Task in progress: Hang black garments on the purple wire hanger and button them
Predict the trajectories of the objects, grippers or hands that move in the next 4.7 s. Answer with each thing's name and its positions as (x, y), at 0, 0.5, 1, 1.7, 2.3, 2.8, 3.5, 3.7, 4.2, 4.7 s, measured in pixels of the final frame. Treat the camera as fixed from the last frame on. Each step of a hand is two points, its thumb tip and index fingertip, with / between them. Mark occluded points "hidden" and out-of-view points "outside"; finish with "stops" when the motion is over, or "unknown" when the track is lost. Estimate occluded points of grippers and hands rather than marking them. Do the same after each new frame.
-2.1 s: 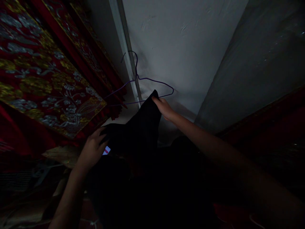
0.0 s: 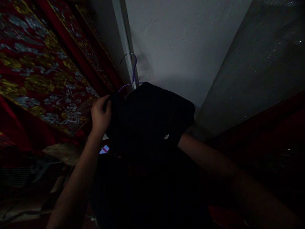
black short-sleeved garment: (148, 130) (147, 130) (159, 128) (129, 162) (139, 130) (149, 137) (145, 136) (145, 134) (143, 135) (147, 135)
purple wire hanger: (138, 90) (140, 91) (156, 82) (108, 139) (130, 80) (134, 93) stops
left hand: (111, 103)/(112, 97) (108, 106)/(107, 101) (120, 100)/(125, 96) (101, 138)/(101, 147) (128, 131)/(131, 117) (145, 147)/(147, 148) (150, 155)/(153, 146) (144, 151)/(143, 146) (139, 152)/(141, 151) (147, 146)/(147, 144)

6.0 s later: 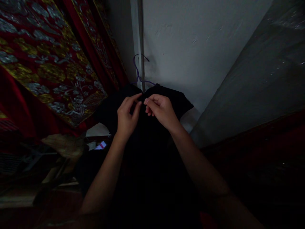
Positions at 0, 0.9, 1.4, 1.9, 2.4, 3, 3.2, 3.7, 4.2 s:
black short-sleeved garment: (145, 134) (145, 139) (143, 157) (149, 150) (139, 143) (144, 141) (143, 139) (144, 132) (147, 124)
left hand: (140, 104)/(141, 97) (113, 135)/(115, 134) (141, 138)/(141, 137) (139, 144)/(142, 146) (126, 130)/(130, 130) (124, 143)/(125, 143) (116, 142)/(118, 142) (110, 118)/(115, 115) (112, 101)/(120, 95)
right hand: (144, 99)/(145, 104) (148, 142)/(149, 146) (140, 145)/(135, 141) (150, 125)/(152, 129) (142, 117)/(141, 121) (152, 102)/(154, 106) (148, 104)/(149, 101) (151, 106)/(158, 113) (174, 93)/(179, 84)

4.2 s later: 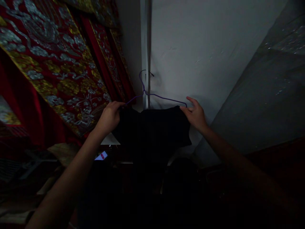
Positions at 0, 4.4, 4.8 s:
black short-sleeved garment: (152, 137) (157, 133) (153, 132)
purple wire hanger: (147, 104) (150, 97) (131, 97)
left hand: (118, 112)/(127, 106) (126, 99)/(123, 107) (120, 95)/(119, 99)

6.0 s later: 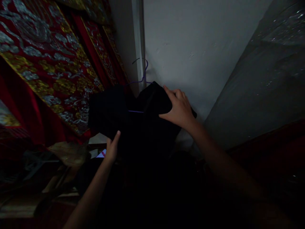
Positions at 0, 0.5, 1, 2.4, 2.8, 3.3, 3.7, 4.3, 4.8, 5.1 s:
black short-sleeved garment: (141, 130) (139, 142) (138, 143) (143, 141) (143, 142) (145, 140) (147, 139) (146, 138) (144, 149) (147, 170)
purple wire hanger: (142, 92) (147, 102) stops
left hand: (117, 130)/(117, 128) (130, 151)/(125, 147) (132, 157)/(115, 151) (142, 159)/(144, 158) (142, 161)/(143, 161) (150, 159)/(151, 160) (148, 138)/(149, 131) (126, 101)/(127, 103) (113, 141)/(118, 143) (139, 144)/(142, 146)
right hand: (161, 113)/(165, 86) (150, 143)/(146, 151) (145, 154)/(146, 161) (143, 156)/(145, 159) (141, 158)/(144, 163) (154, 118)/(153, 123) (152, 105)/(151, 113) (146, 121)/(148, 127) (141, 160)/(145, 167) (144, 158)/(145, 148)

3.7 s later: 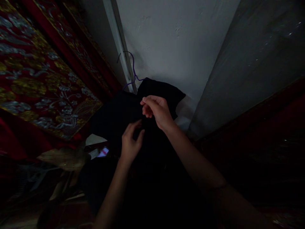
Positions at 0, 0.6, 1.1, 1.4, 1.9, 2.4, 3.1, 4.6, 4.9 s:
black short-sleeved garment: (141, 130) (139, 130) (140, 141) (145, 161) (153, 172) (141, 148) (143, 137) (151, 127) (149, 127)
left hand: (142, 130)/(142, 122) (104, 93)/(108, 95) (107, 139)/(113, 140) (133, 137)/(137, 138) (149, 140)/(159, 145) (126, 137)/(125, 137) (96, 120)/(99, 118) (106, 104)/(107, 103) (93, 105)/(94, 104)
right hand: (140, 94)/(140, 103) (138, 113)/(140, 118) (138, 153)/(144, 159) (140, 150)/(141, 140) (150, 150)/(159, 149) (152, 106)/(149, 102) (155, 108)/(165, 113) unknown

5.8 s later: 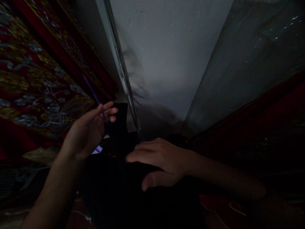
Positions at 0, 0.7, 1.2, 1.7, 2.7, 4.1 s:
black short-sleeved garment: (129, 172) (124, 156) (136, 136) (127, 133) (135, 132) (127, 134)
purple wire hanger: (109, 127) (106, 122) (127, 90) (125, 89) stops
left hand: (103, 104)/(117, 105) (85, 120)/(83, 117) (111, 128)/(95, 122) (121, 144)/(118, 142) (138, 150)/(138, 144) (119, 96)/(124, 93)
right hand: (138, 166)/(132, 146) (143, 96)/(146, 104) (170, 87)/(168, 93) (136, 136)/(135, 141) (136, 146)/(134, 147) (120, 95)/(125, 99)

